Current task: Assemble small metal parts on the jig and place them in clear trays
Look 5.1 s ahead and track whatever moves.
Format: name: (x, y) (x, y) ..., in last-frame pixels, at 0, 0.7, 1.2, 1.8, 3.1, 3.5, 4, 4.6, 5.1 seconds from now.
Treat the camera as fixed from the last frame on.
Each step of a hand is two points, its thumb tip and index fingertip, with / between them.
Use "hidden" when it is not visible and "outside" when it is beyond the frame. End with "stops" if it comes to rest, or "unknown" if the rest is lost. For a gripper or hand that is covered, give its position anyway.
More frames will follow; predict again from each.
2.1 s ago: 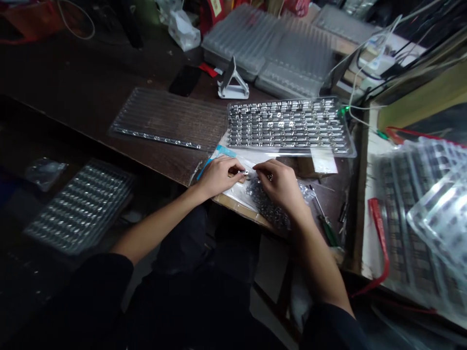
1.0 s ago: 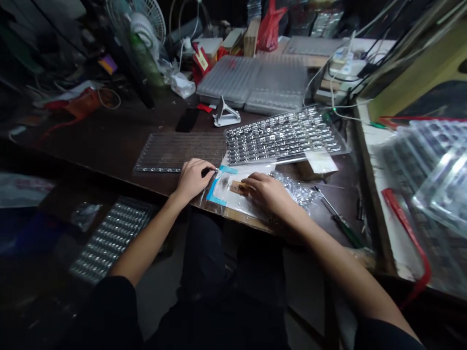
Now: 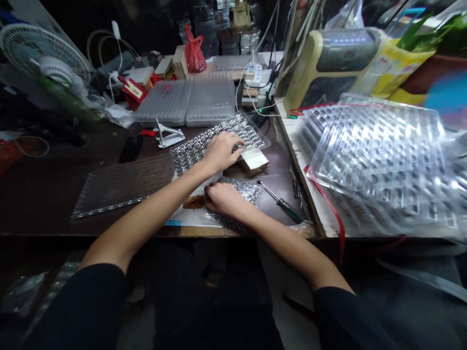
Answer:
small silver metal part: hidden (194, 176) (193, 201) (192, 201) (197, 198) (199, 199) (186, 199) (163, 188) (162, 192)
left hand: (241, 150)/(245, 146) (189, 172)/(198, 173) (191, 200)/(191, 199) (192, 202)/(191, 200) (197, 198)/(196, 198) (199, 199)/(197, 199) (185, 198)/(183, 195) (160, 189)/(163, 187) (155, 193)/(160, 191)
right hand: (209, 198)/(210, 195) (206, 191)/(203, 191) (205, 193)/(199, 195) (203, 196)/(198, 197) (206, 198)/(208, 198) (210, 195)/(209, 196) (200, 195)/(197, 197) (194, 200)/(188, 195) (209, 196)/(206, 197)

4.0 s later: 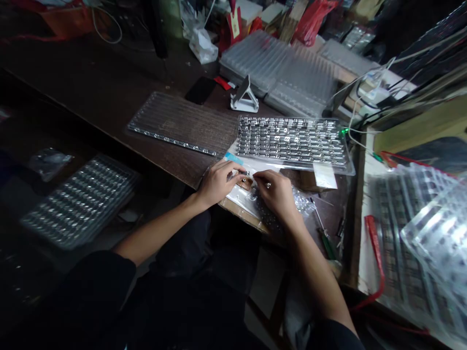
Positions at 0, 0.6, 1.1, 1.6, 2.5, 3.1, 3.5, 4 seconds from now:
small silver metal part: (244, 175) (224, 149) (219, 152) hidden hidden hidden hidden hidden
small silver metal part: hidden hidden hidden hidden (234, 166) (247, 179) (245, 177) (237, 169)
left hand: (244, 173)/(244, 169) (221, 148)/(223, 148) (213, 149)/(217, 150) (244, 150)/(243, 149) (229, 159)/(229, 158) (242, 178)/(241, 175) (241, 175)/(242, 174) (236, 173)/(238, 170)
right hand: (257, 177)/(251, 177) (249, 179)/(243, 170) (262, 183)/(256, 182) (263, 183)/(259, 183) (261, 185)/(255, 183) (262, 179)/(252, 174) (255, 179)/(249, 176) (249, 182)/(243, 177)

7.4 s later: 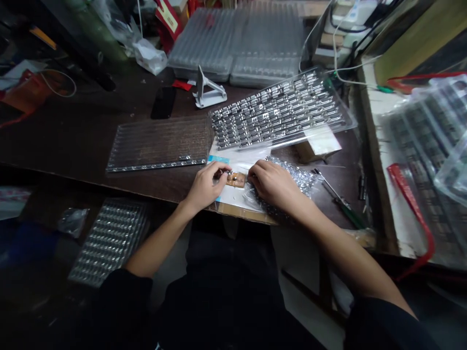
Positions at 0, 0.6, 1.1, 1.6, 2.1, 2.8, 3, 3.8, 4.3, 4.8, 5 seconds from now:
small silver metal part: (228, 174) (232, 179) (225, 172) (225, 172) (240, 178) (216, 172) (198, 160) (193, 155) (192, 156) stops
small silver metal part: hidden hidden hidden hidden hidden hidden hidden hidden (232, 140) (239, 159) (231, 174)
left hand: (226, 173)/(230, 171) (230, 178)/(233, 178) (224, 173)/(227, 173) (225, 174)/(226, 171) (241, 178)/(240, 177) (215, 175)/(215, 167) (195, 162)/(198, 158) (189, 154)/(192, 155) (235, 144)/(238, 141) (234, 161)/(237, 157) (229, 175)/(233, 172)
right hand: (250, 174)/(250, 176) (249, 171)/(242, 172) (243, 177)/(237, 177) (241, 176)/(238, 172) (255, 173)/(255, 173) (236, 180)/(231, 181) (236, 183)/(229, 182) (236, 180)/(232, 182) (242, 178)/(235, 174) (259, 173)/(256, 175) (258, 167)/(251, 168)

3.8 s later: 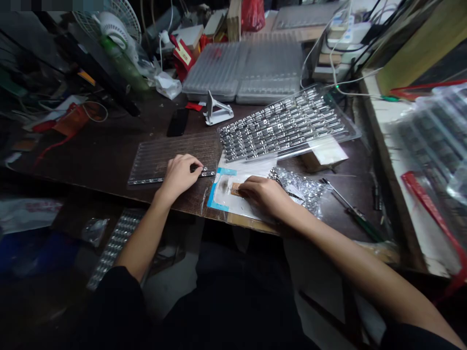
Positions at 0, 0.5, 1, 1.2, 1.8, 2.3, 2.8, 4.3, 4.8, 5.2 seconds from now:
small silver metal part: hidden (240, 153) (246, 171) (239, 185) (242, 190) (233, 191) (240, 185) (216, 180) (212, 168) (211, 168)
left hand: (200, 167)/(203, 168) (242, 158)/(245, 155) (241, 173)/(244, 170) (237, 186)/(240, 184) (239, 192)/(243, 189) (230, 195)/(231, 189) (241, 188)/(241, 185) (212, 182)/(213, 175) (209, 166)/(211, 167) (209, 162)/(212, 161)
right hand: (244, 192)/(241, 193) (249, 189)/(243, 185) (266, 184)/(264, 186) (265, 179)/(258, 179) (255, 181)/(250, 181) (242, 191)/(239, 192) (255, 192)/(257, 189) (245, 192)/(235, 194) (246, 191)/(236, 190) (262, 192)/(261, 191)

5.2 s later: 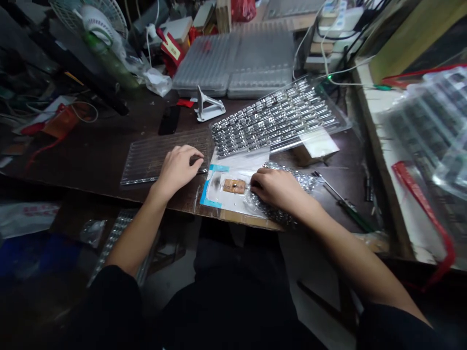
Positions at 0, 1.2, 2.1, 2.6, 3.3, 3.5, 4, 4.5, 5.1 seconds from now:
small silver metal part: hidden (233, 186) (225, 183) (233, 185) (226, 184) (227, 184) (239, 184) (239, 183) (203, 175)
left hand: (201, 159)/(204, 158) (233, 187)/(234, 184) (227, 183)/(227, 180) (233, 187)/(232, 183) (224, 183)/(225, 181) (227, 185)/(227, 182) (240, 184)/(239, 183) (241, 185)/(239, 184) (203, 178)/(202, 171)
right hand: (255, 187)/(254, 186) (250, 179)/(240, 181) (237, 184)/(233, 180) (241, 181)/(241, 180) (235, 186)/(231, 187) (234, 191)/(229, 191) (256, 183)/(256, 185) (258, 174)/(246, 174) (234, 191)/(227, 192)

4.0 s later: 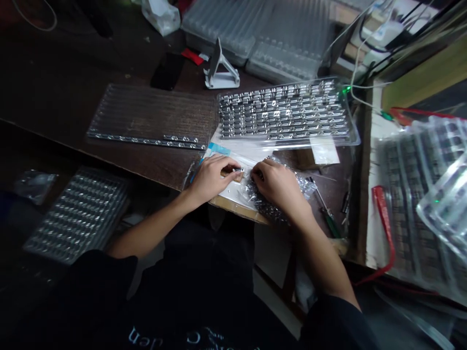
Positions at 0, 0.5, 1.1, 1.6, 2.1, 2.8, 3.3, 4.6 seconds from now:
small silver metal part: (239, 170) (239, 169) (202, 151) (204, 139) (198, 139) (190, 140) stops
small silver metal part: hidden hidden hidden hidden (234, 128) (256, 149) (225, 165) (231, 172)
left hand: (241, 171)/(240, 169) (240, 172)/(238, 170) (201, 154)/(202, 146) (199, 137)/(200, 139) (238, 131)/(240, 133) (251, 151)/(251, 150) (223, 166)/(225, 163) (231, 172)/(234, 171)
right hand: (256, 173)/(254, 175) (264, 165)/(251, 162) (233, 177)/(224, 176) (248, 169)/(240, 166) (256, 176)/(253, 178) (253, 185)/(252, 176) (264, 162)/(254, 159) (252, 168)/(248, 166)

